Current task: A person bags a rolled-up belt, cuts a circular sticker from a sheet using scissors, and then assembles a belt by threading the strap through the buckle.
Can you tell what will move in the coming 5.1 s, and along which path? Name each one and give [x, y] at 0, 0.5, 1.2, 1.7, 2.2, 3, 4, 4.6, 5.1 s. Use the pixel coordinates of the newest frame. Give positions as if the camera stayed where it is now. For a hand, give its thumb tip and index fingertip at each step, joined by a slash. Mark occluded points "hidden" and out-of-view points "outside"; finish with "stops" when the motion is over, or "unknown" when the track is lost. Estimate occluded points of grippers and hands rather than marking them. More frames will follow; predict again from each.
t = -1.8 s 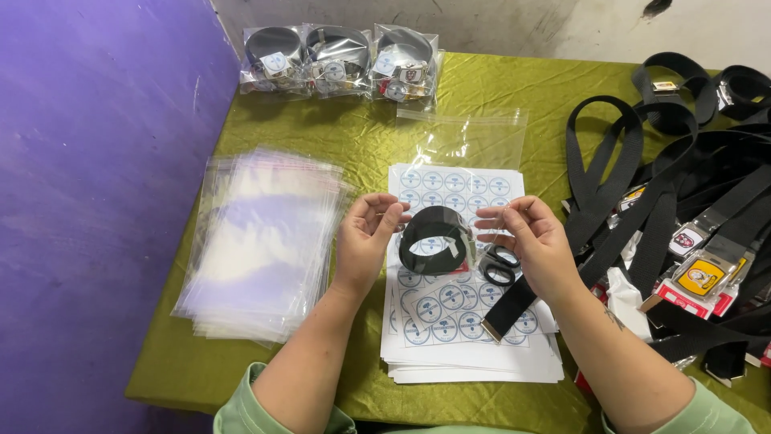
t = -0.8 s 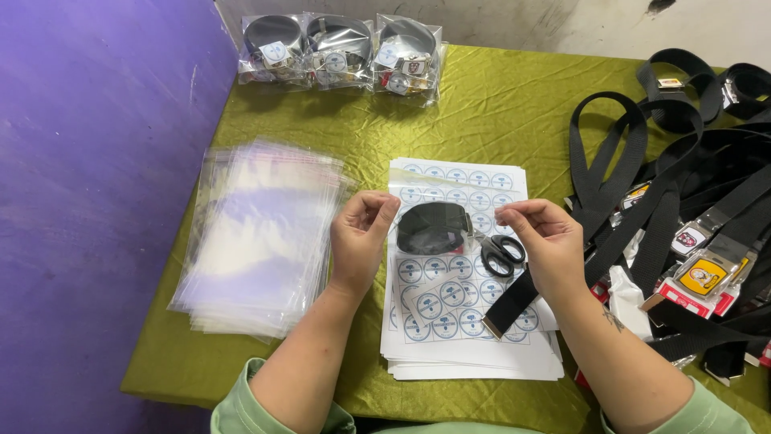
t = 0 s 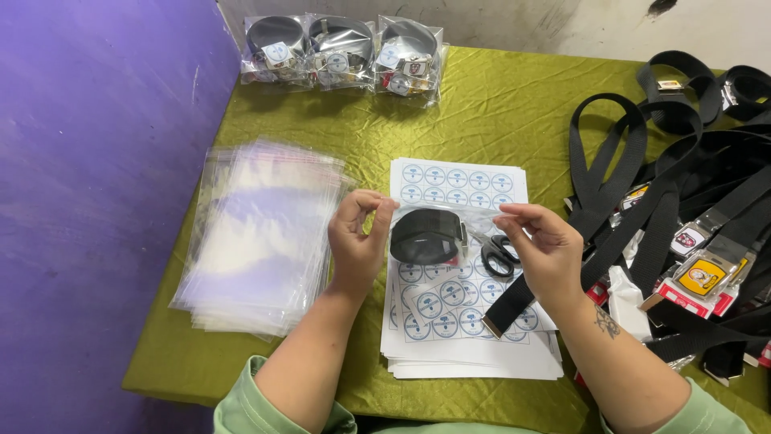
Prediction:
rolled black belt in clear plastic bag: [432, 236] [445, 231] [441, 200] [450, 220] [454, 227] [453, 220] [491, 136] [481, 62] [473, 82]
left hand: [391, 202]/[386, 212] [432, 247]/[411, 184] [407, 202]/[419, 190] [417, 207]/[434, 212] [429, 211]/[439, 219] [427, 217]/[425, 209] [407, 202]/[417, 203] [417, 213]/[425, 212] [425, 220]/[432, 218]
right hand: [497, 221]/[501, 205] [518, 207]/[514, 208] [530, 205]/[522, 215] [496, 222]/[486, 217] [475, 226]/[462, 224] [471, 235]/[478, 204] [516, 145]/[530, 133] [498, 65]/[509, 59] [488, 78]/[500, 76]

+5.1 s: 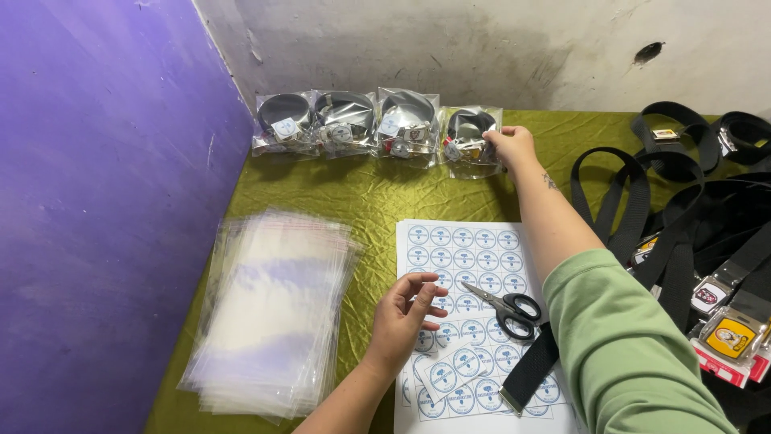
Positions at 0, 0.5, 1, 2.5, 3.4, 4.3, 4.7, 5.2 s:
black belt with silver shield-logo buckle: [734, 272] [734, 272] [734, 272] hidden [710, 286] outside [658, 241] [657, 258]
left hand: [432, 285]/[438, 281] [435, 287]/[440, 282] [440, 289]/[444, 283] [451, 300]/[448, 285] [440, 299]/[441, 286] [455, 312]/[456, 297] [554, 316]/[537, 279] [619, 274]/[624, 255]
right hand: [485, 135]/[497, 132] [484, 133]/[491, 132] [473, 159]/[483, 120] [514, 149]/[521, 103] [743, 275]/[708, 270] [760, 204]/outside [612, 251]/[618, 240] [631, 280]/[626, 244]

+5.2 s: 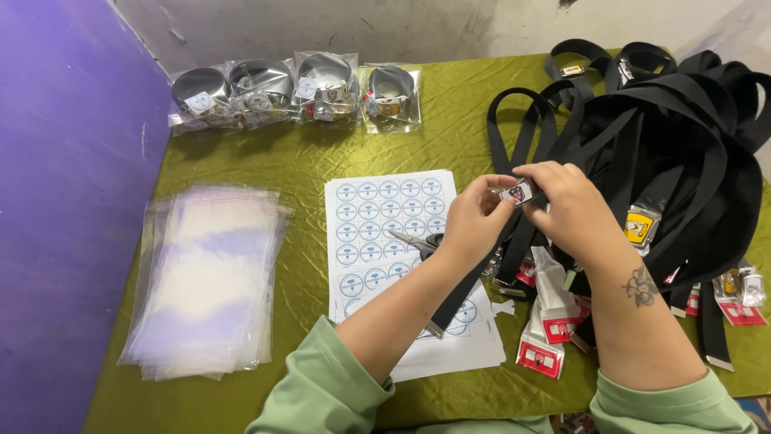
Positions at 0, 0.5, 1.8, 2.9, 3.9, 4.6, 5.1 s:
black belt with silver shield-logo buckle: [545, 183] [513, 173] [457, 204] [390, 186] [374, 236] [397, 204] [348, 239]
left hand: [510, 201]/[514, 184] [410, 208]/[419, 190] [465, 283]/[451, 222] [296, 202]/[311, 220] [349, 212]/[355, 224] [359, 217]/[318, 184] [413, 249]/[410, 250]
right hand: [528, 207]/[519, 174] [594, 164]/[579, 151] [513, 203]/[502, 188] [524, 181]/[516, 165] [455, 220]/[453, 205] [453, 254]/[446, 245] [441, 253]/[440, 236]

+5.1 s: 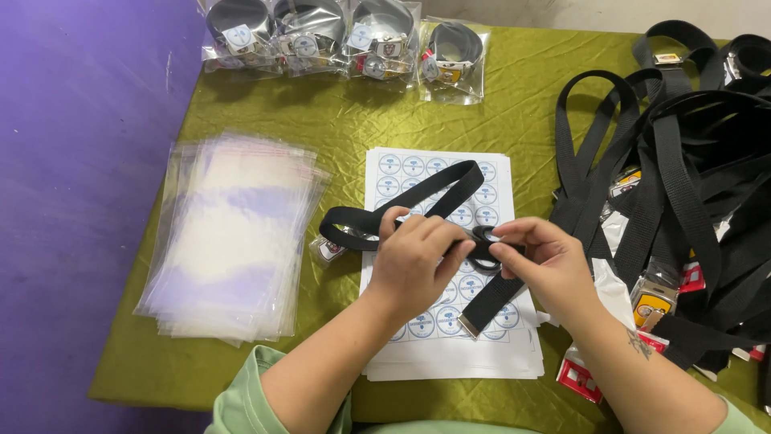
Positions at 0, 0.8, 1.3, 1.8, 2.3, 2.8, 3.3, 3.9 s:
black belt with silver shield-logo buckle: [392, 219] [398, 227] [403, 225] [404, 225] [403, 225] [402, 227] [408, 224] [410, 224]
left hand: [467, 244]/[462, 244] [464, 237]/[464, 243] [461, 236]/[467, 249] [466, 240]/[468, 249] [460, 239]/[467, 251] [464, 255]/[471, 249] [473, 264]/[477, 273] [474, 262]/[476, 272]
right hand: [492, 252]/[493, 232] [503, 249]/[499, 231] [509, 246]/[501, 229] [508, 245]/[496, 228] [505, 247]/[492, 231] [500, 252]/[499, 236] [518, 266]/[520, 275] [513, 264]/[515, 273]

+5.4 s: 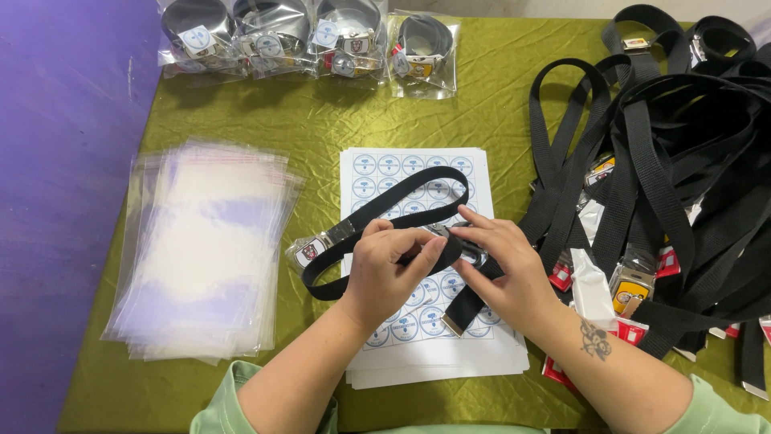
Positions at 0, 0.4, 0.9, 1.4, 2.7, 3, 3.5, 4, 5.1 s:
black belt with silver shield-logo buckle: [385, 225] [393, 222] [398, 218] [394, 218] [383, 204] [385, 203] [382, 206] [382, 206] [388, 202]
left hand: [441, 240]/[438, 244] [456, 252]/[451, 243] [446, 249]/[442, 237] [445, 265]/[439, 256] [431, 235]/[423, 237] [435, 237]/[430, 237] [452, 258]/[445, 240] [445, 250]/[432, 238] [442, 248]/[443, 237]
right hand: [456, 260]/[453, 228] [496, 236]/[493, 224] [508, 216]/[502, 205] [490, 242]/[481, 258] [472, 244]/[476, 222] [482, 241]/[477, 224] [471, 243]/[480, 228] [465, 265]/[455, 220] [482, 231]/[478, 212]

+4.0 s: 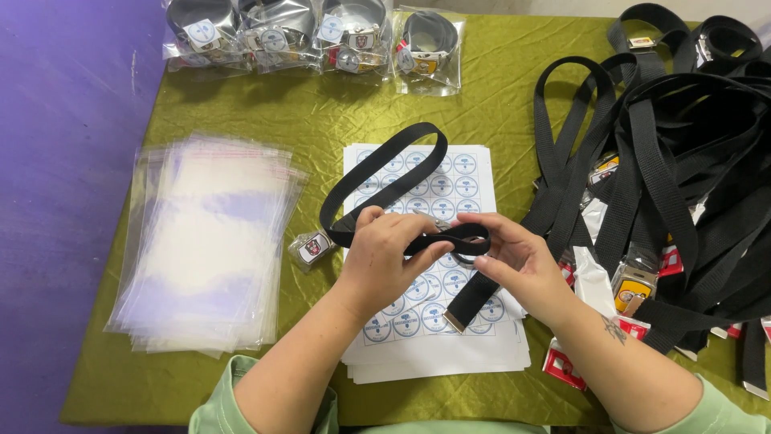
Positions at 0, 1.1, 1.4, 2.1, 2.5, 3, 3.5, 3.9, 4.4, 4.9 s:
left hand: [448, 246]/[435, 234] [446, 244]/[447, 232] [447, 247]/[449, 235] [447, 247]/[451, 217] [454, 261]/[466, 221] [453, 244]/[450, 217] [447, 247]/[440, 226] [451, 255]/[442, 234] [460, 261]/[448, 245] [462, 261]/[447, 244]
right hand: [469, 261]/[459, 216] [486, 227]/[482, 208] [488, 227]/[481, 211] [458, 258]/[459, 234] [465, 258]/[462, 234] [475, 257]/[478, 228] [473, 250]/[470, 220] [467, 251]/[462, 218] [449, 271]/[449, 237] [457, 262]/[451, 238]

